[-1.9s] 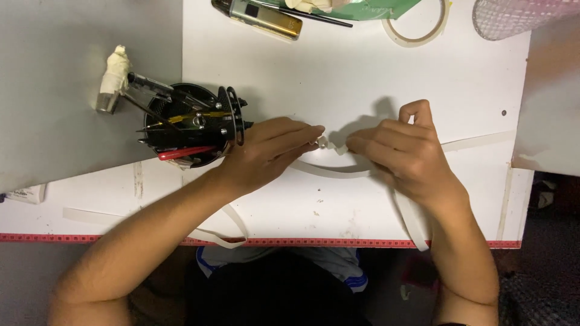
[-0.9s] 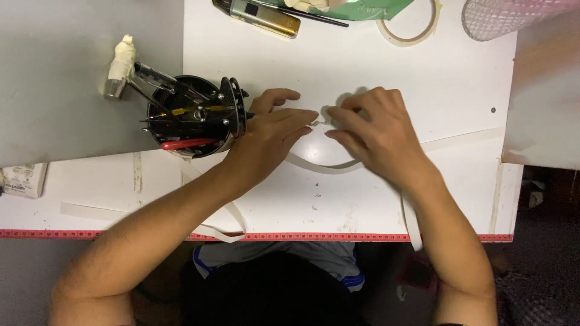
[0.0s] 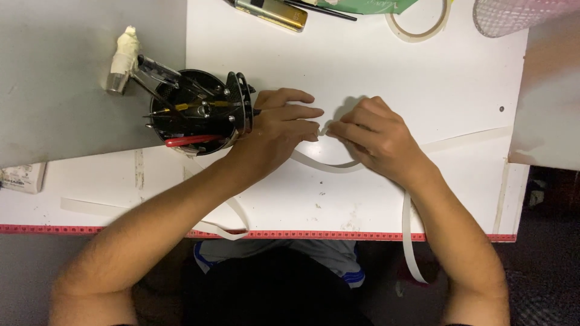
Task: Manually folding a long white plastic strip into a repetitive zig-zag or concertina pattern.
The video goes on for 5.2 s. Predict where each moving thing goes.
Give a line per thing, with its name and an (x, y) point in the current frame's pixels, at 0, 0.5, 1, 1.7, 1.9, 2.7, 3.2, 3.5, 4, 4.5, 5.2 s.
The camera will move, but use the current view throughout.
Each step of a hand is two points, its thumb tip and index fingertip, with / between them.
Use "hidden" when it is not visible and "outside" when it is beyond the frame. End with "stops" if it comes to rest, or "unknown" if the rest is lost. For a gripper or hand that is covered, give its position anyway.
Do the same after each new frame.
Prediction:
long white plastic strip with zig-zag folds: (324, 131) (322, 129) (326, 131) (323, 124) (328, 115) (331, 116) (325, 122) (325, 121) (322, 131) stops
left hand: (317, 140)/(321, 141) (321, 141)/(316, 145) (324, 142)/(326, 135) (316, 130)/(329, 111) (316, 129)/(329, 116) (317, 134)/(332, 106) (310, 129)/(325, 121) (313, 132)/(325, 126) (317, 136)/(326, 145) (318, 138)/(322, 152) (315, 133)/(323, 135)
right hand: (328, 128)/(329, 133) (325, 128)/(323, 129) (331, 125)/(328, 123) (328, 125)/(325, 126) (340, 120)/(335, 120) (339, 121)/(335, 124) (332, 128)/(327, 127) (333, 123)/(329, 114) (328, 126)/(322, 128) (329, 126)/(322, 132) (330, 122)/(324, 132)

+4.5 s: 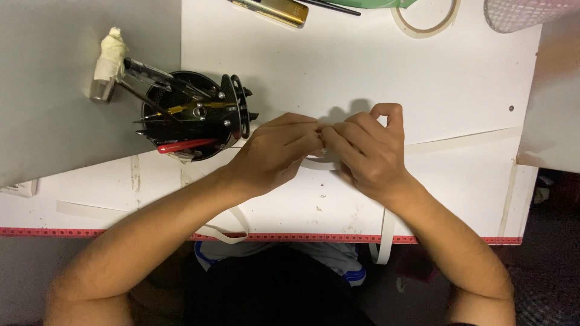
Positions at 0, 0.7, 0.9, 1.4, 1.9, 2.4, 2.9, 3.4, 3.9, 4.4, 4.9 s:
left hand: (319, 141)/(323, 155) (316, 136)/(324, 138) (316, 139)/(325, 143) (312, 135)/(322, 135) (306, 127)/(324, 137) (305, 132)/(322, 147) (312, 142)/(322, 153) (312, 138)/(324, 139) (317, 138)/(329, 133) (317, 138)/(330, 126) (312, 135)/(328, 134)
right hand: (331, 129)/(323, 134) (331, 124)/(325, 135) (332, 124)/(330, 134) (325, 132)/(325, 125) (330, 133)/(330, 128) (346, 134)/(332, 141) (344, 137)/(329, 144) (344, 132)/(336, 138) (350, 133)/(331, 138) (343, 130)/(327, 142) (334, 135)/(327, 136)

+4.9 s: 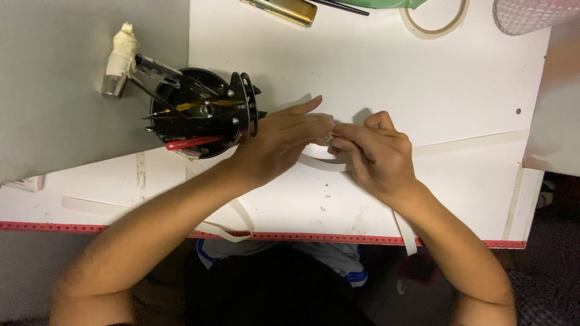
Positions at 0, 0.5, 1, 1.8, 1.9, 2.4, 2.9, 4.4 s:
left hand: (318, 135)/(334, 133) (322, 137)/(335, 130) (329, 135)/(342, 130) (317, 131)/(333, 130) (316, 131)/(334, 134) (320, 138)/(327, 151) (323, 136)/(333, 137) (327, 143)/(324, 149)
right hand: (340, 135)/(332, 136) (339, 132)/(334, 131) (341, 138)/(336, 143) (346, 131)/(342, 130) (351, 131)/(339, 134) (358, 136)/(337, 143) (360, 135)/(340, 140) (348, 142)/(331, 144)

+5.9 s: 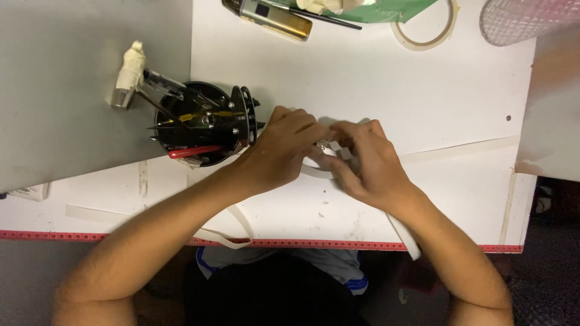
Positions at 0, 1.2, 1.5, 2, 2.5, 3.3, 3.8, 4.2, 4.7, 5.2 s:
long white plastic strip with zig-zag folds: (324, 145) (327, 142) (325, 150) (324, 152) (325, 153) (336, 141) (334, 142) (330, 146) (352, 121) (341, 125)
left hand: (320, 143)/(327, 141) (327, 148)/(323, 145) (326, 153)/(320, 151) (324, 147)/(328, 143) (320, 150)/(319, 151) (324, 144)/(340, 132) (323, 154)/(334, 135) (324, 147)/(328, 143) (331, 143)/(340, 118) (329, 139)/(332, 119)
right hand: (324, 157)/(332, 133) (343, 140)/(333, 147) (342, 143)/(329, 150) (342, 148)/(328, 153) (340, 151)/(328, 156) (347, 136)/(337, 137) (341, 140)/(334, 143) (337, 143)/(332, 146) (366, 126)/(359, 126) (354, 124)/(348, 122)

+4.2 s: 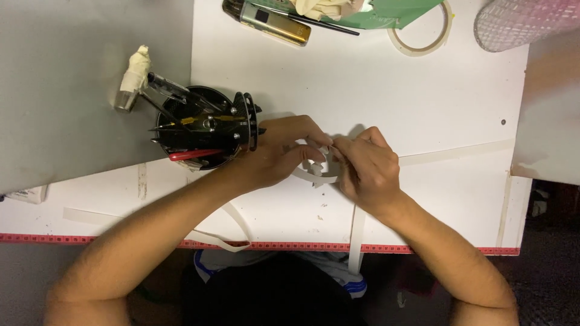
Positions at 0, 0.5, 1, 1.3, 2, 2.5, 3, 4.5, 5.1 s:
long white plastic strip with zig-zag folds: (328, 149) (350, 123) (340, 127) (337, 133) (328, 142) (326, 144) (322, 141) (330, 141) (327, 144)
left hand: (322, 149)/(327, 146) (329, 145)/(338, 120) (327, 141)/(331, 122) (327, 142)/(331, 128) (323, 148)/(332, 134) (323, 150)/(333, 135) (321, 147)/(332, 125) (323, 143)/(334, 131) (325, 145)/(335, 136)
right hand: (335, 145)/(330, 148) (363, 128)/(357, 129) (352, 127)/(346, 124) (352, 126)/(346, 131) (340, 138)/(336, 141) (341, 141)/(331, 139) (340, 144)/(324, 134) (352, 141)/(340, 140) (339, 139)/(330, 142)

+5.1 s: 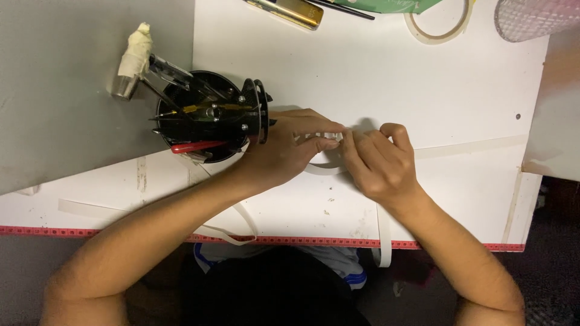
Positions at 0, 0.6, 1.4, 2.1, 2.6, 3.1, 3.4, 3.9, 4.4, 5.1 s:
long white plastic strip with zig-zag folds: (338, 137) (348, 128) (339, 139) (336, 143) (340, 143) (335, 139) (337, 139) (338, 143) (337, 145) (330, 144)
left hand: (336, 138)/(346, 128) (331, 127)/(342, 115) (335, 132)/(344, 127) (332, 141)/(343, 141) (336, 148)/(347, 150) (326, 138)/(337, 144) (320, 140)/(332, 151) (314, 145)/(335, 152) (323, 150)/(330, 157) (321, 149)/(328, 157)
right hand: (350, 132)/(340, 135) (366, 129)/(359, 124) (359, 132)/(347, 136) (357, 134)/(345, 136) (353, 136)/(347, 140) (370, 139)/(340, 133) (371, 138)/(338, 132) (363, 135)/(346, 139) (359, 131)/(347, 143) (340, 129)/(329, 139)

